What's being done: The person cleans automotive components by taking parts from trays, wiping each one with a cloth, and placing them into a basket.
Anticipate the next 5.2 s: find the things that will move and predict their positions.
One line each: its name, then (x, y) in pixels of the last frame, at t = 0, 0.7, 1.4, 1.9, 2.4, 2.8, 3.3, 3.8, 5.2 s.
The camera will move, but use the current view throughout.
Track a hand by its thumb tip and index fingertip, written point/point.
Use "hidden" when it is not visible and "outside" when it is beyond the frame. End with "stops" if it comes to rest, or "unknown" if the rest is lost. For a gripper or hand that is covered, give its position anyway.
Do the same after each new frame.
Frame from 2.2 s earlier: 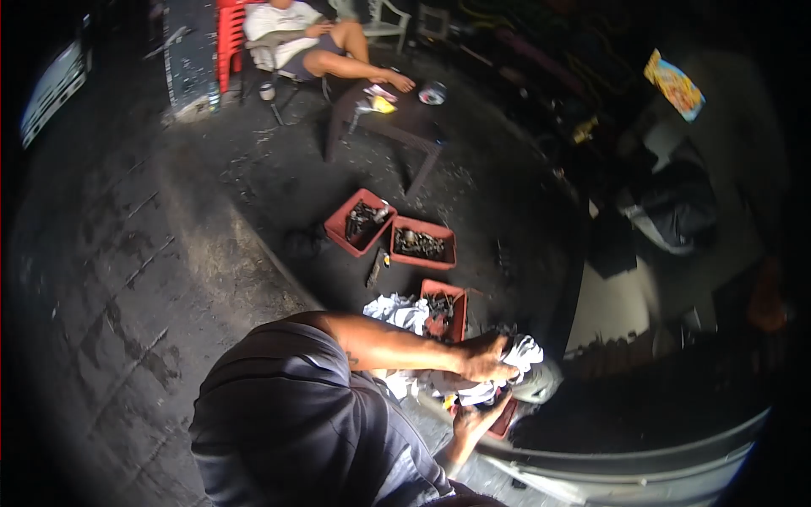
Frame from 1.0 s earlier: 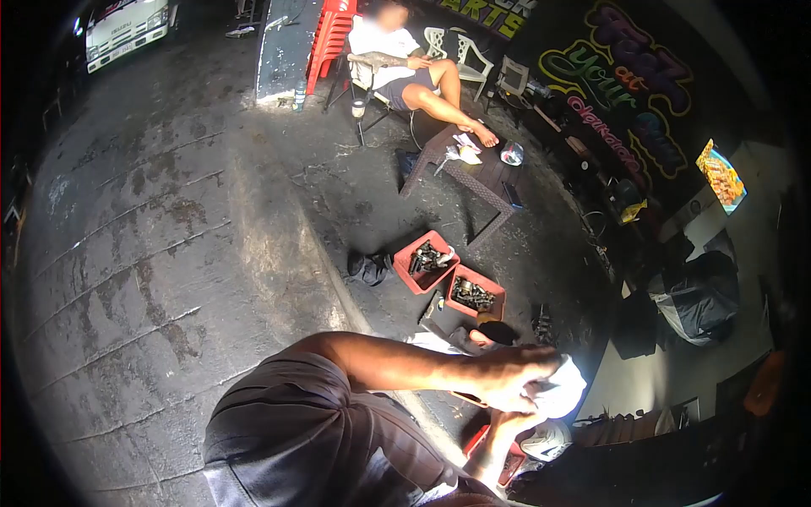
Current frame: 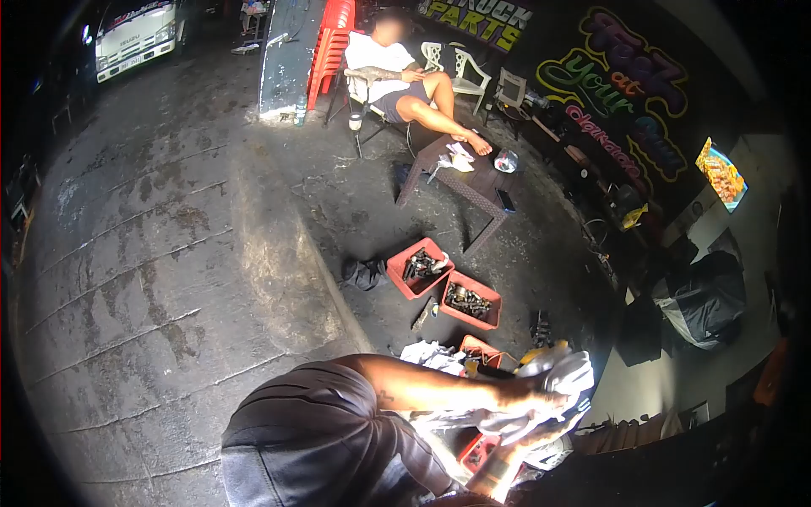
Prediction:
white wiping cloth: (555, 383) (537, 333) (534, 321) (542, 298) (535, 263) (568, 375) (529, 380) (551, 371) (411, 355)
small black automotive part: hidden hidden (562, 348) (567, 346) (578, 360) (595, 376) (552, 402) (550, 391) (529, 409)
left hand: (559, 399)/(574, 371) (517, 347)/(525, 344) (536, 323)/(539, 300) (532, 297)/(546, 281) (530, 261)/(539, 263) (570, 345)/(590, 337) (540, 365)/(551, 361) (555, 367)/(565, 360) (417, 360)/(412, 359)
right hand: (558, 407)/(579, 403) (559, 341)/(554, 335) (564, 335)/(574, 339) (571, 327)/(587, 335) (583, 344)/(590, 351) (554, 348)/(568, 352) (540, 384)/(554, 390) (529, 382)/(559, 375) (526, 408)/(534, 408)

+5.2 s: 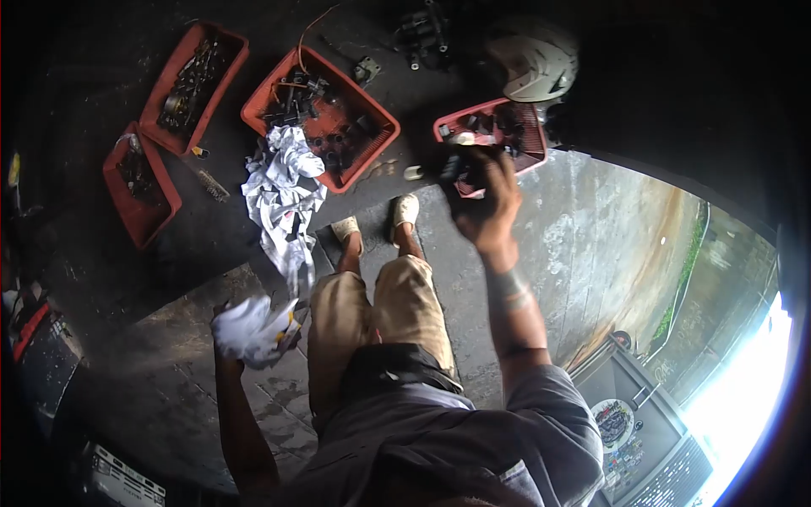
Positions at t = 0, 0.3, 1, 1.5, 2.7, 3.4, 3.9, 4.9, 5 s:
white wiping cloth: (257, 327) (290, 221) (276, 215) (165, 276) (174, 257) (220, 354) outside outside outside
bundle of white rag strips: (284, 184) (284, 184) (286, 160) (208, 231) (193, 202) (201, 268) stops
small black automotive part: (456, 169) (496, 145) hidden hidden hidden hidden hidden hidden hidden
black rectangular airflow sensor: hidden hidden hidden hidden (338, 142) (343, 295) outside hidden hidden
left hand: (265, 315)/(264, 310) (260, 216)/(246, 195) (254, 217)/(248, 202) (150, 285)/(138, 279) (162, 282)/(153, 262) (227, 357)/(186, 345) outside unknown
right hand: (449, 173)/(465, 151) (489, 139)/(497, 135) (366, 130)/(370, 107) (358, 129)/(355, 107) (320, 144)/(323, 132) (276, 363)/(229, 277) outside unknown

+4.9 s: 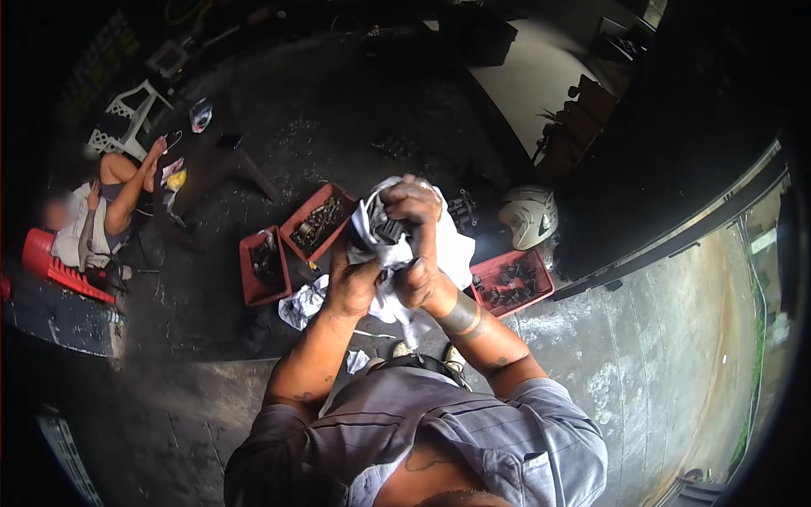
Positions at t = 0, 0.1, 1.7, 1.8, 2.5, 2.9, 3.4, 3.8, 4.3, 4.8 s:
white wiping cloth: (395, 247) (393, 247) (352, 268) (372, 279) (350, 259) (331, 251) (289, 238) (348, 283) (315, 244) (374, 243)
black rectangular airflow sensor: (390, 228) (383, 228) (394, 234) (396, 240) (392, 254) (388, 244) (378, 230) (394, 261) (423, 217) (409, 222)
left hand: (390, 254)/(383, 209) (382, 248)/(377, 203) (318, 241)/(341, 221) (348, 246)/(360, 215) (351, 241)/(341, 198) (318, 242)/(325, 192) (283, 222)/(287, 170) (336, 218)/(364, 211) (287, 190)/(299, 176) (371, 234)/(358, 193)
right hand: (408, 262)/(391, 206) (384, 265)/(381, 197) (403, 241)/(400, 216) (399, 247)/(395, 219) (392, 267)/(393, 231) (397, 260)/(394, 222) (367, 257)/(401, 203) (379, 275)/(401, 241) (425, 238)/(436, 199) (435, 215)/(407, 211)

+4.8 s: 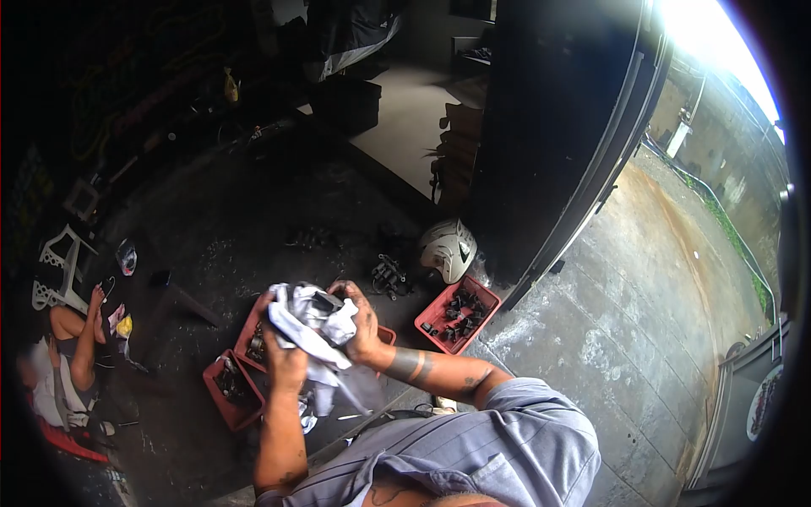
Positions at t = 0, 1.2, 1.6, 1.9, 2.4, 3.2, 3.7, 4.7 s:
white wiping cloth: (313, 330) (333, 353) (301, 352) (328, 335) (329, 384) (318, 345) (323, 384) (331, 416)
black rectangular airflow sensor: (335, 302) (348, 324) (336, 285) (342, 276) (376, 306) (349, 315) (412, 327) hidden
left hand: (308, 323)/(284, 293) (317, 343)/(311, 318) (322, 342)/(287, 320) (343, 335)/(303, 310) (292, 377)/(277, 376) (321, 360)/(297, 346) (287, 383)/(276, 378) (316, 423)/(309, 418)
right hand: (352, 287)/(329, 293) (337, 302)/(326, 283) (318, 302)/(322, 272) (316, 308)/(324, 276) (385, 297)/(354, 317) (346, 316)/(340, 312) (407, 330)/(411, 318) (368, 338)/(365, 329)

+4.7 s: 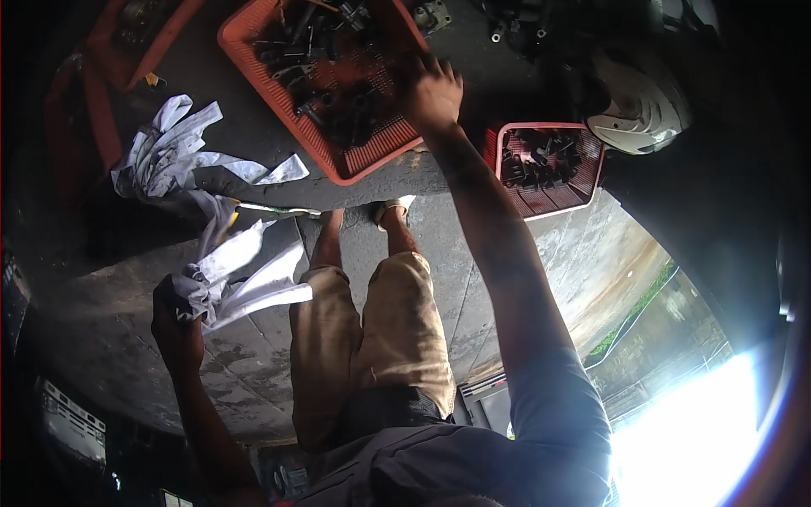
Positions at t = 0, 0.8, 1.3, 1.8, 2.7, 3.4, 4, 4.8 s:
white wiping cloth: (228, 273) (210, 276) (213, 274) (223, 279) (187, 274) (203, 275) hidden hidden
small round-ended metal part: hidden (383, 57) (360, 88) (292, 101) hidden hidden hidden hidden
black and gray sensor housing: hidden hidden hidden hidden hidden (296, 38) (444, 171) hidden
left hand: (195, 299)/(179, 277) (199, 311)/(182, 294) (201, 312)/(186, 292) (212, 311)/(197, 292) (187, 298)/(168, 263) (225, 312)/(200, 289) unknown
right hand: (397, 77)/(405, 55) (380, 57)/(378, 51) (363, 89)/(354, 80) (293, 97)/(286, 93) (281, 82)/(303, 31) (302, 73)/(293, 46) outside unknown

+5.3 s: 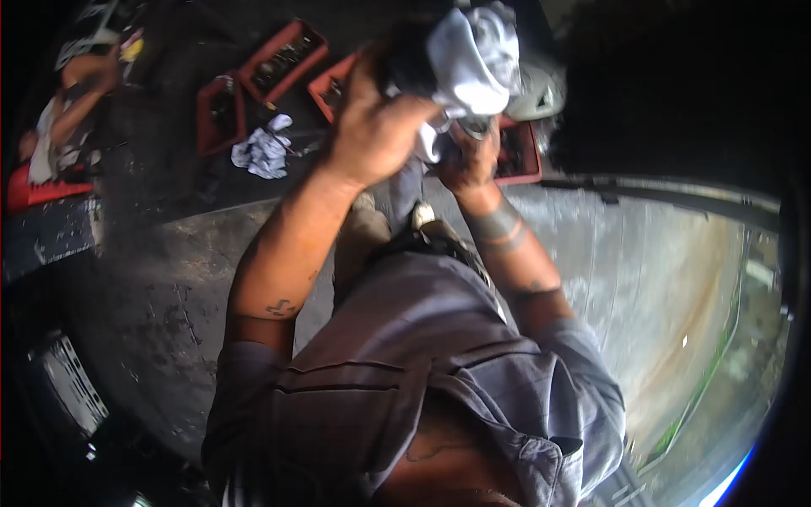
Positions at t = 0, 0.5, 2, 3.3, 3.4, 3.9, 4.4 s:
white wiping cloth: (466, 66) (441, 36) (634, 138) (539, 240) (552, 233) (534, 244) (507, 204)
black and gray sensor housing: (474, 124) (484, 90) hidden (542, 241) (551, 225) (587, 228) (609, 232)
left hand: (457, 85)/(453, 49) (429, 40)/(432, 19) (608, 191)/(597, 36) (536, 200)/(581, 159) (556, 194)/(593, 156) (549, 172)/(588, 125) (508, 111)/(553, 58)
right hand: (445, 129)/(474, 56) (452, 110)/(483, 36) (689, 159)/(666, 105) (637, 181)/(587, 81) (649, 142)/(580, 74) (640, 223)/(605, 149) (581, 228)/(644, 186)

